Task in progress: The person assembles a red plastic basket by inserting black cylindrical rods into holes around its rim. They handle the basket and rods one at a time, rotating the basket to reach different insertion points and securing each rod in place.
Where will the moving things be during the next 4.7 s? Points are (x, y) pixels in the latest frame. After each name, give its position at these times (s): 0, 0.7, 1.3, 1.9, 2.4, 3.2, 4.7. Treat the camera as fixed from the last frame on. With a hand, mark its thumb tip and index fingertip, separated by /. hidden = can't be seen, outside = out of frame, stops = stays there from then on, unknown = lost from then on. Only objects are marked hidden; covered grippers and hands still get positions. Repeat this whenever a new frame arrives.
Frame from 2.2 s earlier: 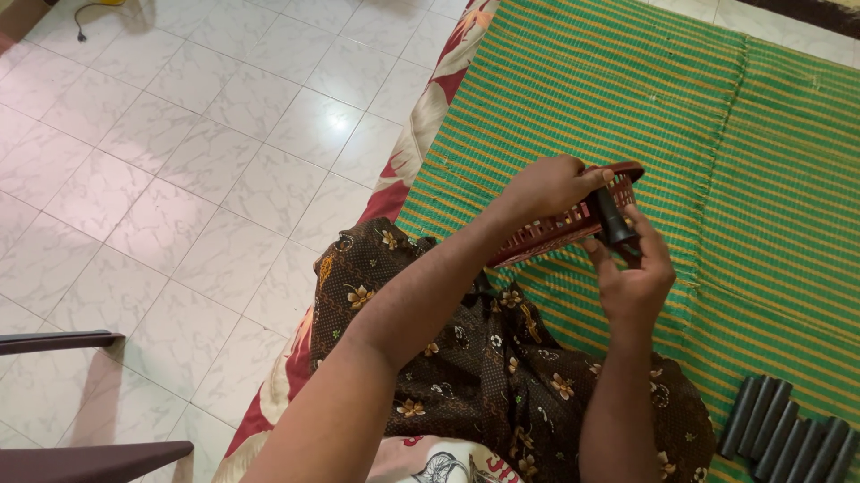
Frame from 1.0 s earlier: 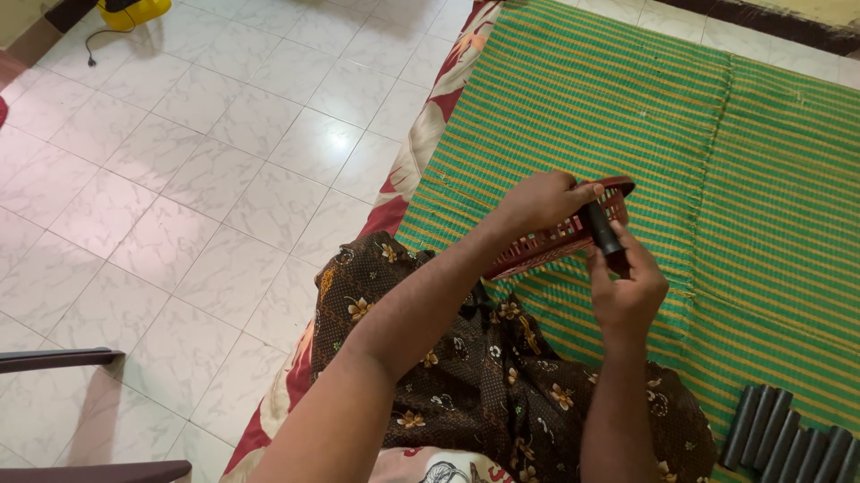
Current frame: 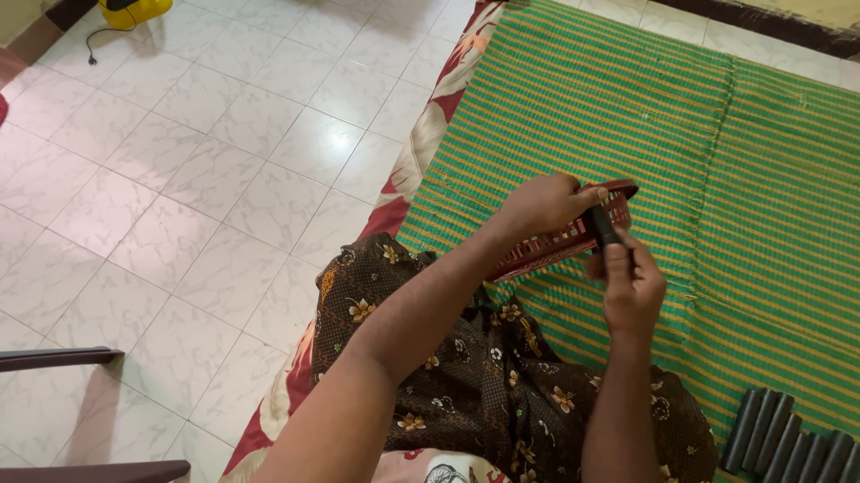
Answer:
red plastic basket: (562, 237) (563, 236) (562, 236) (561, 237) (560, 234) (568, 232) (578, 217)
black plastic rod: (605, 231) (605, 231) (604, 230) (602, 232) (601, 232) (662, 243) (759, 433)
black plastic rod: hidden hidden hidden hidden hidden (603, 245) (692, 214)
left hand: (602, 193)/(567, 217) (603, 193)/(570, 217) (603, 194)/(569, 215) (607, 202)/(560, 216) (603, 193)/(557, 213) (613, 203)/(572, 210) (487, 219)/(490, 227)
right hand: (606, 248)/(617, 228) (603, 245)/(617, 224) (607, 245)/(616, 227) (601, 251)/(614, 228) (591, 248)/(607, 226) (644, 261)/(668, 237) (739, 231)/(695, 227)

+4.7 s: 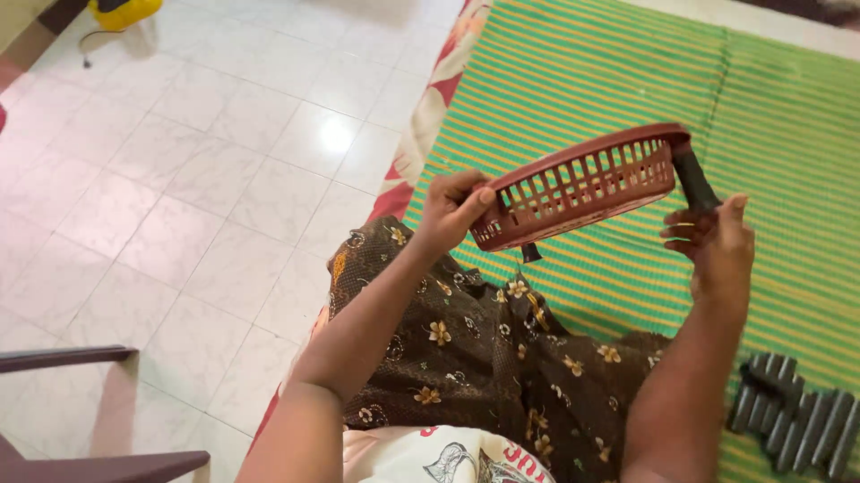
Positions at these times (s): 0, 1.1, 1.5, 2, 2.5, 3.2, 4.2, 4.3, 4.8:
red plastic basket: (580, 188) (551, 220) (545, 217) (549, 218) (547, 219) stops
black plastic rod: (695, 181) (582, 224) (567, 216) (579, 218) stops
left hand: (489, 192)/(492, 201) (574, 181)/(592, 155) (557, 183)/(573, 162) (572, 190)/(584, 185) (571, 188)/(583, 187) (577, 186)/(583, 191) (577, 185)/(600, 159) (579, 181)/(599, 143) (573, 178)/(577, 156)
right hand: (743, 195)/(698, 194) (578, 237)/(596, 210) (573, 231)/(578, 206) (594, 223)/(585, 198) (574, 225)/(586, 202) (570, 230)/(589, 200) (589, 222)/(591, 202) (586, 223)/(589, 202) (576, 227)/(586, 203)

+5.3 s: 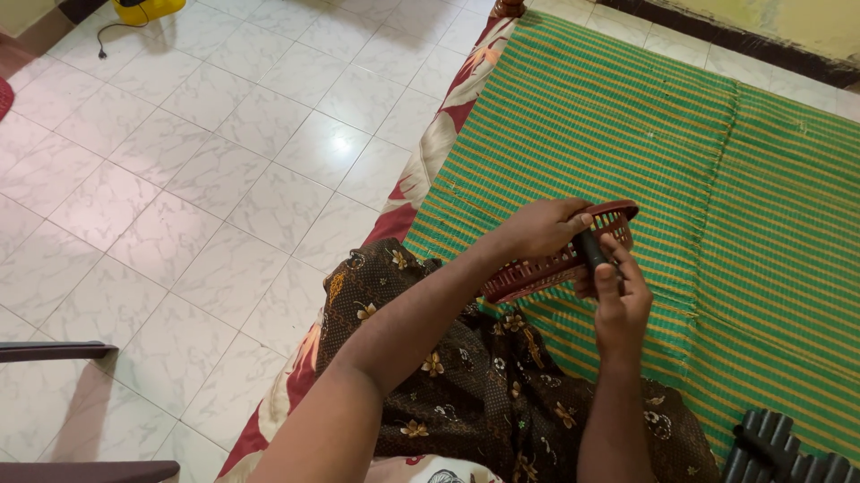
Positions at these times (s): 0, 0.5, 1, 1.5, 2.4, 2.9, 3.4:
right hand: (599, 267)/(606, 241) (592, 262)/(595, 243) (578, 267)/(602, 240) (612, 263)/(603, 243) (598, 271)/(607, 244) (606, 269)/(602, 248) (587, 271)/(607, 246)

